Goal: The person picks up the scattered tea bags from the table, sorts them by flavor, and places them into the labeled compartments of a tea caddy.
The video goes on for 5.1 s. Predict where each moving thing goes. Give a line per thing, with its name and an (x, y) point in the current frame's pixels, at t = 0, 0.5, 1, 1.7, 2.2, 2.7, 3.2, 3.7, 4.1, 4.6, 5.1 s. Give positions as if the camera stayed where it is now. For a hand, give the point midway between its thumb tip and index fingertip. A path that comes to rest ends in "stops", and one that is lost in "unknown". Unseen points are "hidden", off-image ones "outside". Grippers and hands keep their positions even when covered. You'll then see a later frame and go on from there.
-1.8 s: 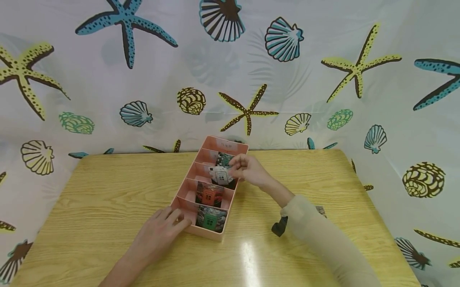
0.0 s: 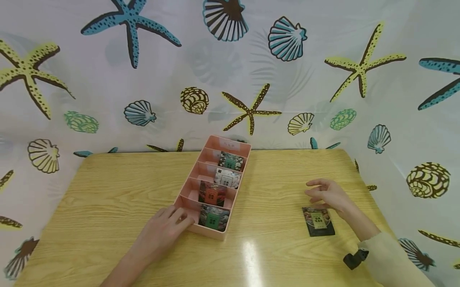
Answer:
black tea bag packet with yellow label: (318, 221) (318, 221) (318, 221) (318, 221) (318, 222) (313, 223) (304, 217) (292, 205) (281, 194) (270, 176) (259, 156)
right hand: (286, 183) (300, 194) (302, 200) (300, 206) (300, 207) (298, 206) (290, 202) (279, 193) (271, 185) (262, 171) (253, 154)

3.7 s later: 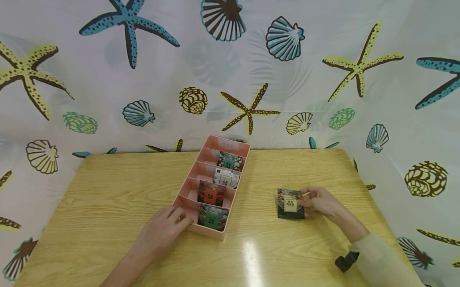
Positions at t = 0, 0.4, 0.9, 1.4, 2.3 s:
black tea bag packet with yellow label: (290, 204) (279, 193) (269, 176) (258, 156) (237, 138)
right hand: (278, 192) (270, 185) (261, 171) (252, 154) (232, 139)

